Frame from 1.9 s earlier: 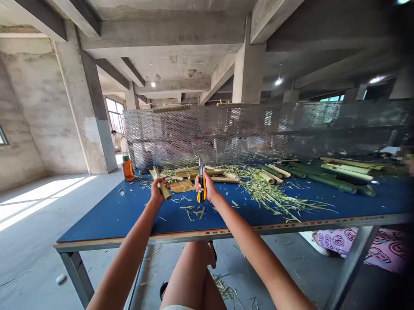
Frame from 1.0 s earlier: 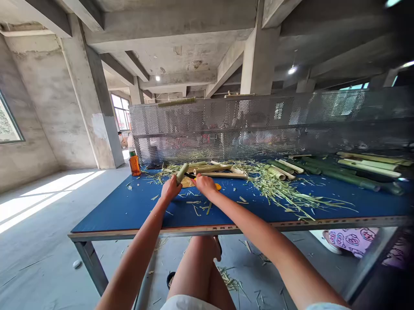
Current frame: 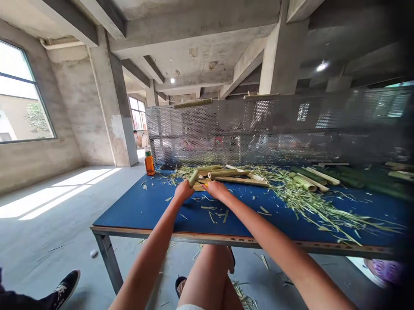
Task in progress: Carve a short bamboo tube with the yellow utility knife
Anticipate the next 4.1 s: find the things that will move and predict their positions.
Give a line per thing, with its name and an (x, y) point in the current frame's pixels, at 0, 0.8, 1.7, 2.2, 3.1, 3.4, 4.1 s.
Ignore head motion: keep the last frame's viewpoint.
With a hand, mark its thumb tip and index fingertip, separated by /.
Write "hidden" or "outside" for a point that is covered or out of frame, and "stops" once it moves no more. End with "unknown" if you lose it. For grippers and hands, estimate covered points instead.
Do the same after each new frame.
short pale bamboo tube: (191, 182) (189, 186) (184, 177) (184, 177) (185, 177) (184, 178) (181, 179)
right hand: (201, 185)/(207, 188) (203, 187)/(209, 191) (194, 184)/(196, 187) (200, 187)/(201, 183) (197, 183)/(201, 185) (198, 181)/(204, 183) (196, 178)/(200, 182)

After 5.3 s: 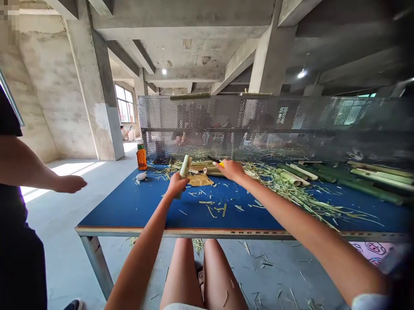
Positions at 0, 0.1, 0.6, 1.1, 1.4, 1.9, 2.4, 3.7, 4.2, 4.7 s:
short pale bamboo tube: (183, 175) (183, 175) (183, 174) (190, 170) (188, 162) (195, 169) (198, 172) (203, 170) (205, 172) (196, 168)
yellow utility knife: (223, 164) (210, 176) (205, 176) (245, 160) (228, 168) (233, 172) (235, 176) (224, 183) (224, 181) (215, 172)
left hand: (187, 182)/(186, 180) (188, 182)/(187, 180) (188, 183)/(187, 179) (191, 180)/(189, 177) (194, 168)/(192, 165) (204, 169)/(201, 170) (206, 172)/(203, 173) (208, 177)/(205, 175) (207, 180)/(205, 177) (200, 173)/(196, 174)
right hand: (216, 164)/(224, 167) (203, 175)/(212, 178) (198, 176)/(207, 179) (224, 159)/(233, 162) (222, 168)/(230, 167) (226, 168)/(227, 168) (234, 177)/(230, 175) (217, 181)/(219, 183) (218, 180)/(223, 184) (210, 171)/(215, 171)

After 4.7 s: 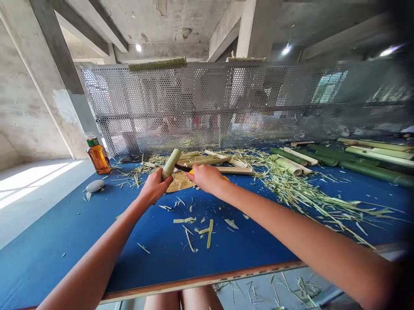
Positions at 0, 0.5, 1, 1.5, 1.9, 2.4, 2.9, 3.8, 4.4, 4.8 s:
short pale bamboo tube: (167, 171) (158, 172) (167, 177) (172, 170) (174, 179) (181, 175) (193, 169) (193, 165) (191, 163) (197, 165)
yellow utility knife: (195, 173) (231, 145) (208, 156) (176, 171) (173, 170) (163, 166) (165, 172) (165, 177) (134, 148) (175, 171)
left hand: (172, 177)/(168, 178) (166, 172)/(163, 174) (170, 173)/(174, 169) (182, 192)/(175, 162) (178, 187)/(175, 164) (169, 180)/(165, 159) (168, 177)/(167, 166) (171, 180)/(169, 181) (148, 148)/(146, 152) (181, 172)/(176, 174)
right hand: (187, 172)/(196, 171) (223, 143)/(226, 150) unknown

